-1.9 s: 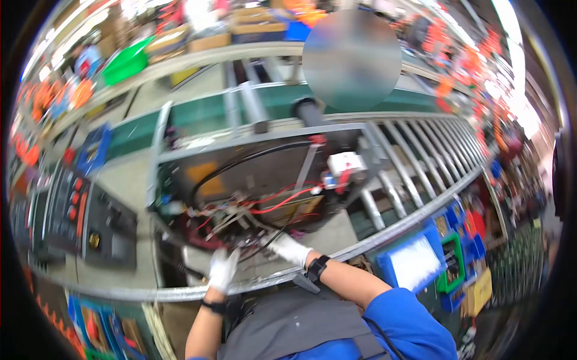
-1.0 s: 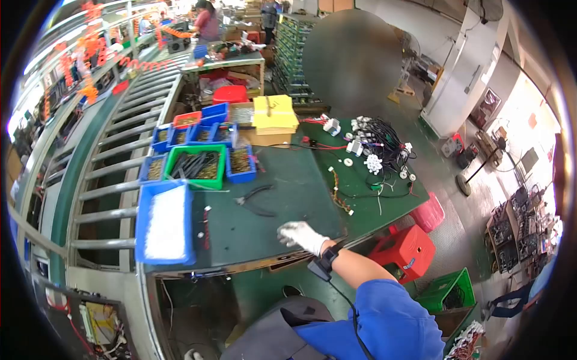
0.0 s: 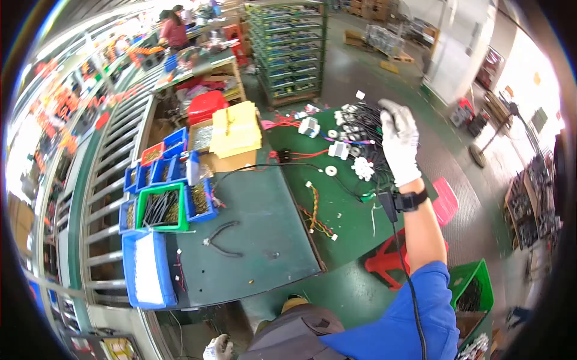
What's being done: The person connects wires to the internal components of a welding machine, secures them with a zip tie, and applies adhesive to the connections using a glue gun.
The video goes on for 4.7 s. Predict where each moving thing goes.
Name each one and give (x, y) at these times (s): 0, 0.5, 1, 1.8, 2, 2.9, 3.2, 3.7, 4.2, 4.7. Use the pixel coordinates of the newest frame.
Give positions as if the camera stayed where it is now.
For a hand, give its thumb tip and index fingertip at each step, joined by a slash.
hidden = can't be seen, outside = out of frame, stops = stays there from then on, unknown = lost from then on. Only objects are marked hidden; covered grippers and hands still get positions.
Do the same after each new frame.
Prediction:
black cable with switch and red leads: (383, 157) (132, 288) (67, 313) (81, 343) (105, 355) outside outside outside hidden hidden
left hand: (231, 344)/(225, 336) outside/(162, 359) unknown
right hand: (383, 117)/(379, 109) (93, 325)/(86, 317) (61, 315)/(62, 313) (62, 287)/(64, 288) (69, 303)/(66, 297) unknown

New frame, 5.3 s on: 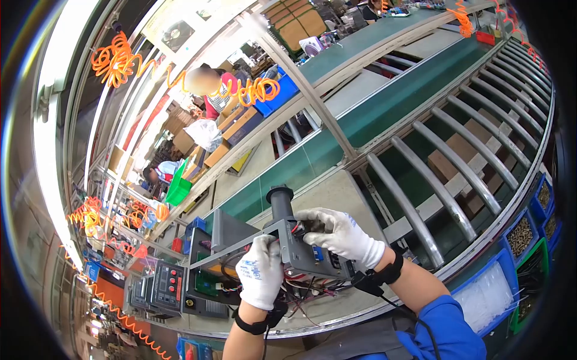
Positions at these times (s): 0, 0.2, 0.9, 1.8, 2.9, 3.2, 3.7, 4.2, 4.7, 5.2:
black cable with switch and red leads: (283, 274) (286, 282) (255, 287) (273, 286) (295, 300) (299, 303) (302, 295) (306, 293) (308, 291) (311, 287)
left hand: (273, 244)/(271, 242) (256, 252)/(257, 253) (226, 288)/(226, 285) (272, 316)/(270, 311) (257, 331)/(251, 319) (252, 327)/(253, 324) (256, 318)/(255, 314) (244, 312)/(244, 307) (228, 301)/(208, 289) (227, 296)/(221, 293)
right hand: (307, 239)/(297, 218) (305, 240)/(294, 220) (298, 265)/(299, 227) (260, 327)/(246, 316) (271, 326)/(275, 325) (270, 328)/(272, 324) (261, 319)/(264, 315) (263, 287)/(271, 287) stops

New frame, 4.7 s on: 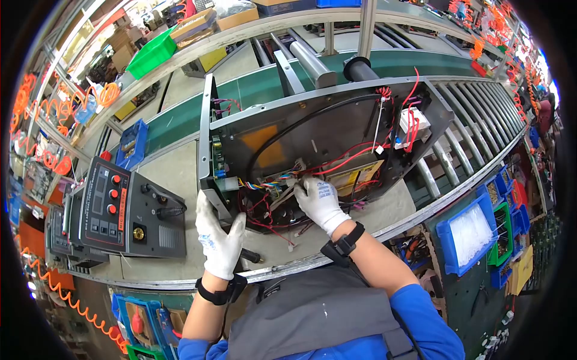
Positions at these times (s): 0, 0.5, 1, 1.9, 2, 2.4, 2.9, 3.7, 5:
white zip tie: hidden hidden hidden hidden hidden hidden (478, 219) (346, 228) hidden
white zip tie: hidden hidden hidden hidden hidden hidden (478, 219) (364, 253) hidden
left hand: (237, 217)/(205, 194) (230, 209)/(223, 204) (226, 206)/(224, 210) (225, 213)/(221, 218) (225, 212)/(221, 216) (230, 209)/(224, 211) (227, 209)/(219, 210) (358, 238)/(358, 240) (324, 176)/(320, 167)
right hand: (296, 187)/(303, 188) (295, 185)/(302, 188) (295, 184)/(302, 187) (298, 189)/(302, 190) (301, 198)/(306, 195) (468, 223)/(465, 223) (477, 218)/(475, 217) (356, 221)/(345, 209) (360, 172)/(359, 171)

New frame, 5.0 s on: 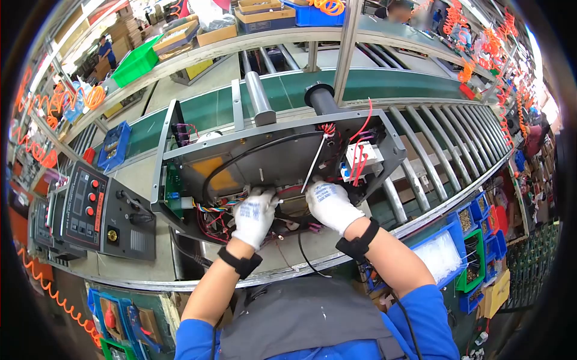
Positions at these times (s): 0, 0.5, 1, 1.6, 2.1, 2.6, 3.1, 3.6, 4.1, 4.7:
white zip tie: hidden hidden (317, 220) (296, 186) (297, 186) (297, 189) (303, 187) (302, 180) (301, 186) (301, 193)
left hand: (275, 201)/(272, 192) (272, 204)/(268, 193) (308, 220)/(305, 204) (292, 187)/(296, 195) (293, 188)/(294, 190) (295, 191)/(294, 199) (303, 193)/(298, 200) (303, 183)/(300, 187) (307, 210)/(305, 200) (303, 200)/(296, 189)
right hand: (314, 198)/(315, 197) (313, 193)/(314, 191) (335, 210)/(327, 197) (326, 192)/(323, 178) (320, 189)/(317, 178) (320, 190)/(315, 176) (313, 187)/(311, 181) (311, 182)/(311, 175) (310, 185)/(305, 178) (308, 190)/(305, 186)

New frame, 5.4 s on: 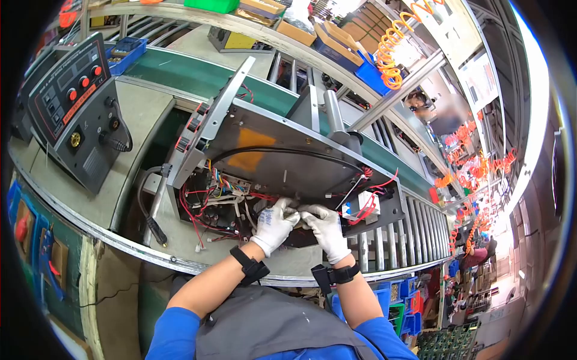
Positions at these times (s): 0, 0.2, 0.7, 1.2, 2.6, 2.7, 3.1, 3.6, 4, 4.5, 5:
white zip tie: hidden hidden (287, 231) (275, 240) (263, 191) (262, 191) (266, 189) (259, 191) (251, 203) (256, 200) (256, 195)
left hand: (298, 215)/(292, 203) (294, 211)/(285, 201) (288, 227)/(282, 225) (275, 249)/(270, 251) (251, 198)/(249, 202) (252, 197)/(250, 201) (252, 197)/(254, 196) (255, 195)/(253, 191) (249, 217)/(247, 217) (252, 211)/(251, 204) (258, 201)/(257, 201)
right hand: (303, 215)/(301, 211) (296, 233)/(293, 225) (301, 232)/(305, 216) (281, 244)/(275, 234) (285, 197)/(283, 188) (283, 197)/(283, 188) (276, 196)/(277, 188) (265, 192)/(263, 187) (259, 206)/(257, 199) (262, 211)/(260, 208) (263, 200)/(261, 196)

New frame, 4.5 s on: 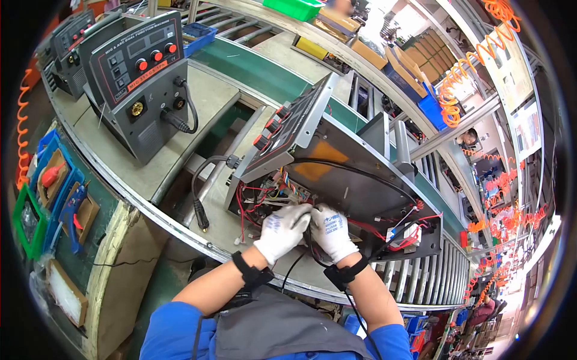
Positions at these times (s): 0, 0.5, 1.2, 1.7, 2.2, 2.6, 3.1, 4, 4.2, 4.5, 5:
black cable with switch and red leads: (308, 243) (307, 247) (307, 247) (307, 247) (307, 247) (307, 247) (307, 247) (307, 247) (307, 247) (307, 247) (301, 233)
white zip tie: (312, 209) (312, 204) (313, 208) (312, 213) (307, 214) (314, 197) stops
left hand: (307, 218)/(307, 211) (312, 210)/(310, 210) (311, 216)/(306, 217) (311, 219)/(306, 219) (309, 208)/(296, 204) (314, 208)/(309, 212) (318, 230)/(327, 214) (234, 189)/(227, 161) (224, 198)/(224, 185) (266, 255)/(262, 249) (264, 250)/(263, 246)
right hand: (314, 220)/(312, 217) (318, 210)/(317, 207) (319, 211)/(318, 207) (317, 215)/(315, 210) (305, 237)/(301, 231) (316, 221)/(318, 214) (340, 241)/(355, 226) (385, 251)/(413, 247) (375, 270)/(383, 263) (280, 274)/(286, 272) (292, 254)/(295, 243)

